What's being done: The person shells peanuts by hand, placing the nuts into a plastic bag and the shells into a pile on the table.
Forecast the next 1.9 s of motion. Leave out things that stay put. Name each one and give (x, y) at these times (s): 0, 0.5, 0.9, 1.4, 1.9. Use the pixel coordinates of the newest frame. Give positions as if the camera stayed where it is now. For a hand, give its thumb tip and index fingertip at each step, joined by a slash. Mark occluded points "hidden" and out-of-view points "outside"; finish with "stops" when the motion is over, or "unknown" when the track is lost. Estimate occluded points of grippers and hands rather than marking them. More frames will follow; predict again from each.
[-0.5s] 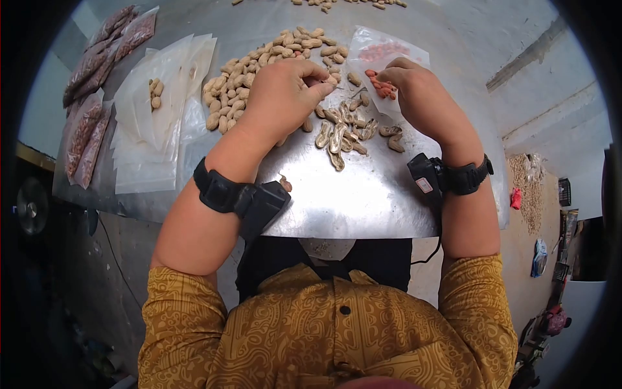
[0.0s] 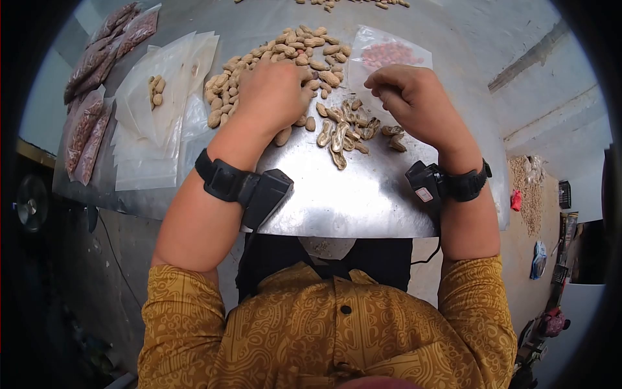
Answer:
left hand: (305, 89)/(304, 75) (323, 89)/(334, 76) (354, 78)/(352, 56) (354, 80)/(344, 86) (354, 73)/(351, 82)
right hand: (387, 89)/(373, 85) (376, 89)/(362, 81) (364, 80)/(358, 63) (355, 97)/(344, 64) (350, 91)/(341, 61)

